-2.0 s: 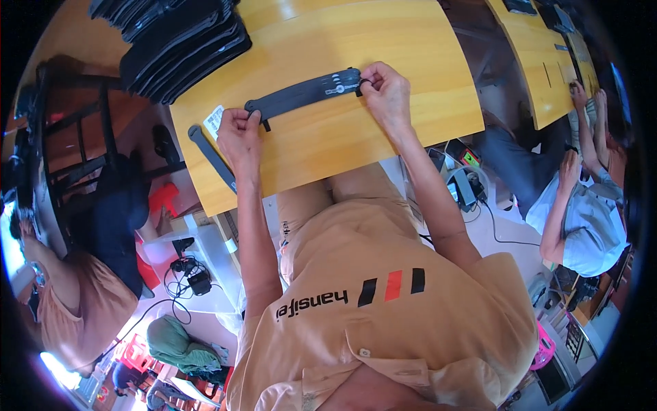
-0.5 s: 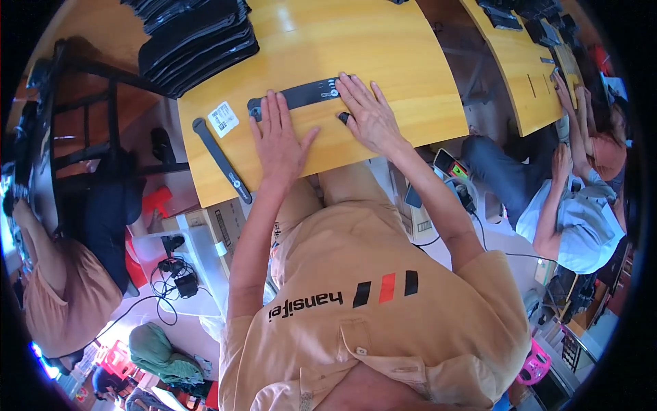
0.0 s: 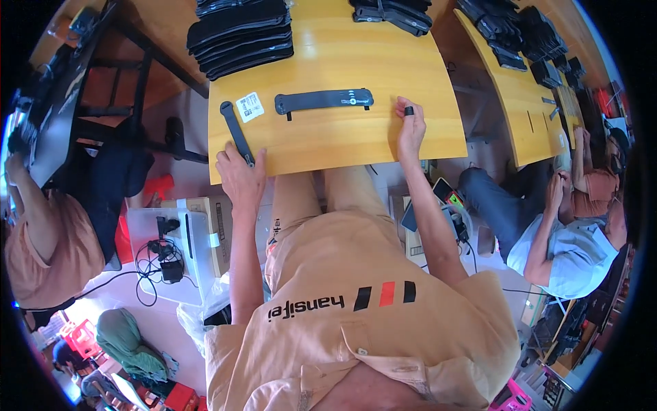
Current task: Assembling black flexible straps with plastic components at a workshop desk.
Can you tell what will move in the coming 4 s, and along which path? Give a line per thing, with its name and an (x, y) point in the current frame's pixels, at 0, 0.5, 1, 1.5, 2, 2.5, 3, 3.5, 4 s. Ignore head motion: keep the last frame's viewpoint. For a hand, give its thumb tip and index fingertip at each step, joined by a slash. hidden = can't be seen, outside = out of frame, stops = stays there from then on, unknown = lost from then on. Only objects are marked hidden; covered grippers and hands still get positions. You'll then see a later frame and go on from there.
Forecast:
bundle of black straps: (236, 133) (237, 157) (272, 156) (266, 145) (268, 142) (274, 143) (276, 148) (273, 146) (281, 150)
left hand: (262, 152)/(230, 139) (261, 171)/(256, 168) (281, 165)/(296, 169) (292, 170)/(302, 169) (300, 173)/(305, 171) (299, 174)/(307, 172) (297, 175)/(305, 177) (297, 172)/(305, 175) (300, 177)/(307, 185)
right hand: (409, 108)/(401, 100) (366, 143)/(352, 134) (318, 192)/(300, 179) (325, 186)/(312, 177) (332, 185)/(317, 179) (331, 189)/(316, 182) (333, 188)/(317, 183) (325, 189)/(314, 182) (318, 187)/(312, 180)

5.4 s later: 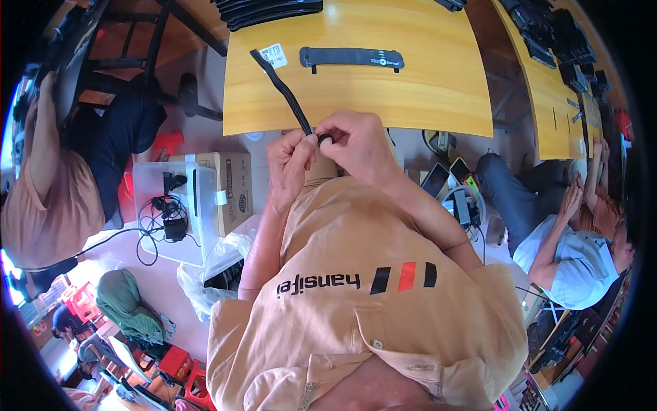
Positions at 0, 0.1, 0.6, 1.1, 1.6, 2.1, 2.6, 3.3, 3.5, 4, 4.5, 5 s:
bundle of black straps: (289, 98) (290, 98) (292, 105) (288, 103) (293, 105) (287, 97) (274, 98) (273, 100) (271, 98) (285, 98) (282, 101) (312, 112)
left hand: (311, 136)/(308, 158) (310, 136)/(307, 159) (311, 131)/(310, 152) (306, 134)/(306, 156) (294, 127)/(296, 154) (301, 130)/(305, 154) (308, 137)/(307, 157) (309, 140)/(310, 152) (307, 139)/(308, 161) (312, 130)/(314, 149) (301, 130)/(308, 152) (311, 151)/(310, 176)
right hand: (328, 138)/(321, 130) (327, 138)/(322, 130) (323, 138)/(324, 129) (321, 141)/(318, 134) (325, 132)/(306, 128) (328, 134)/(314, 125) (324, 145)/(313, 132) (324, 141)/(315, 127) (322, 143)/(315, 133) (325, 137)/(321, 129) (327, 134)/(315, 127) (330, 163)/(327, 166)

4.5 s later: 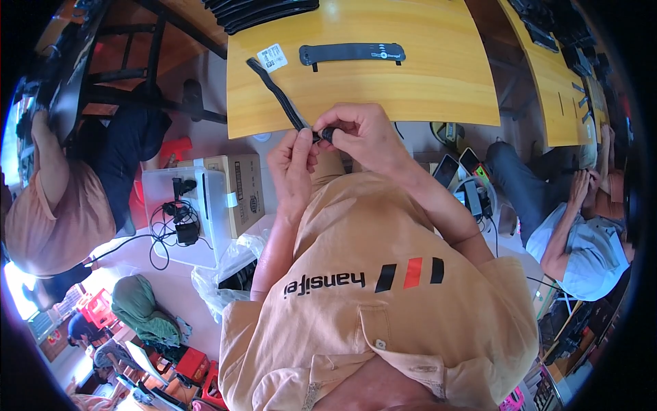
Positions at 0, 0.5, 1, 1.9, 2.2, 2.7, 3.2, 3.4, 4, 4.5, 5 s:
bundle of black straps: (284, 102) (313, 112) (338, 118) (334, 108) (357, 123) (359, 173) (266, 100) (261, 81) stops
black strap with white logo: hidden hidden (346, 168) (344, 162) (352, 144) (470, 96) (515, 57) (534, 61) (400, 126) (366, 90) (354, 67)
left hand: (305, 129)/(314, 151) (316, 150)/(317, 175) (320, 172)/(327, 200) (332, 143)/(343, 160) (334, 143)/(344, 169) (292, 210)/(289, 230) (255, 131)/(272, 143) (273, 129)/(291, 142) (405, 112)/(393, 88) (322, 89)/(323, 98) (307, 67)/(307, 65)
right hand: (332, 132)/(319, 126) (336, 161)/(333, 164) (353, 153)/(374, 178) (352, 158)/(353, 153) (361, 138)/(364, 154) (525, 70)/(522, 81) (555, 78)/(541, 73) (551, 92)/(544, 76) (434, 126)/(408, 112) (425, 85)/(419, 75) (411, 72)/(406, 64)

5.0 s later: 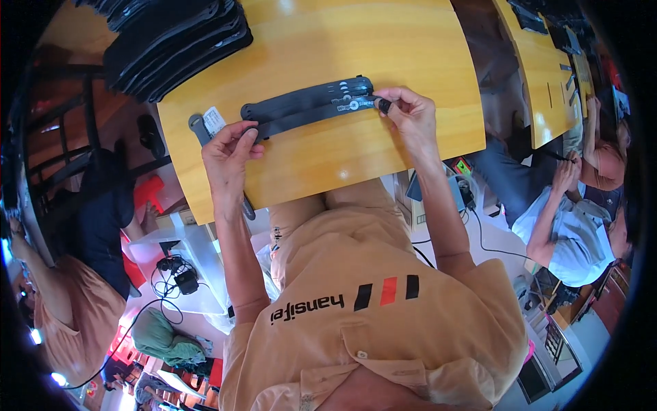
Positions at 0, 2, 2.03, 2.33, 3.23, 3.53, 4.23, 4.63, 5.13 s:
left hand: (254, 130)/(253, 125) (252, 123)/(249, 121) (252, 123)/(249, 121) (252, 122)/(248, 122) (252, 121)/(248, 124) (253, 122)/(249, 125) (251, 119)/(244, 122) (240, 121)/(234, 115) (308, 128)/(275, 87)
right hand: (382, 104)/(375, 95) (379, 100)/(374, 92) (379, 100)/(374, 93) (377, 99)/(372, 92) (377, 101)/(373, 93) (377, 102)/(372, 93) (377, 96)/(373, 89) (388, 96)/(382, 86) (318, 127)/(314, 88)

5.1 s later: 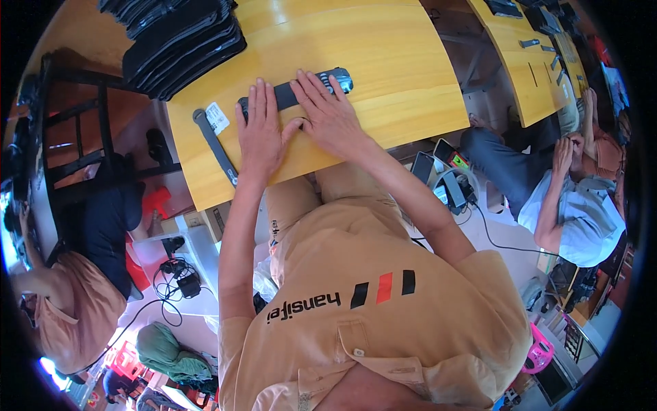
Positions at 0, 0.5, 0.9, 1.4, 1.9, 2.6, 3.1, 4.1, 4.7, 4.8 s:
bundle of black straps: (217, 148) (217, 148) (217, 148) (217, 166) (227, 174) (230, 165) (232, 158) (241, 156) (231, 167) (233, 168)
left hand: (296, 119)/(265, 84) (297, 118)/(268, 85) (249, 127)/(211, 109) (237, 185)/(223, 183) (255, 184)/(261, 179) (275, 188)/(280, 179) (282, 185)/(282, 177) (281, 190)/(288, 204) stops
right hand: (305, 118)/(297, 82) (324, 109)/(322, 72) (359, 90)/(364, 65) (339, 137)/(322, 126) (289, 201)/(270, 196) (306, 199)/(291, 195) (309, 197)/(296, 189) (296, 192)/(289, 184) stops

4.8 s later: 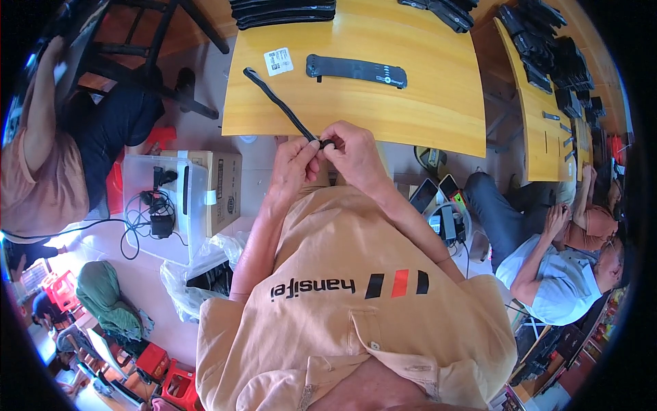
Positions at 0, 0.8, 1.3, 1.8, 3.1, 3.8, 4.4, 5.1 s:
bundle of black straps: (282, 106) (306, 115) (326, 117) (309, 121) (334, 191) (253, 88) stops
black strap with white logo: hidden hidden hidden (325, 173) (472, 126) (511, 107) (411, 150) (361, 93)
left hand: (315, 141)/(319, 156) (311, 171)/(306, 193) (324, 162)/(321, 189) (316, 154)/(318, 185) (254, 214)/(241, 228) (248, 130)/(263, 150) (410, 142)/(409, 117) (315, 88)/(316, 91)
right hand: (330, 145)/(327, 137) (333, 181)/(327, 180) (342, 171)/(341, 183) (335, 162)/(338, 178) (543, 117)/(542, 130) (524, 138)/(519, 126) (435, 155)/(422, 141) (416, 104)/(412, 95)

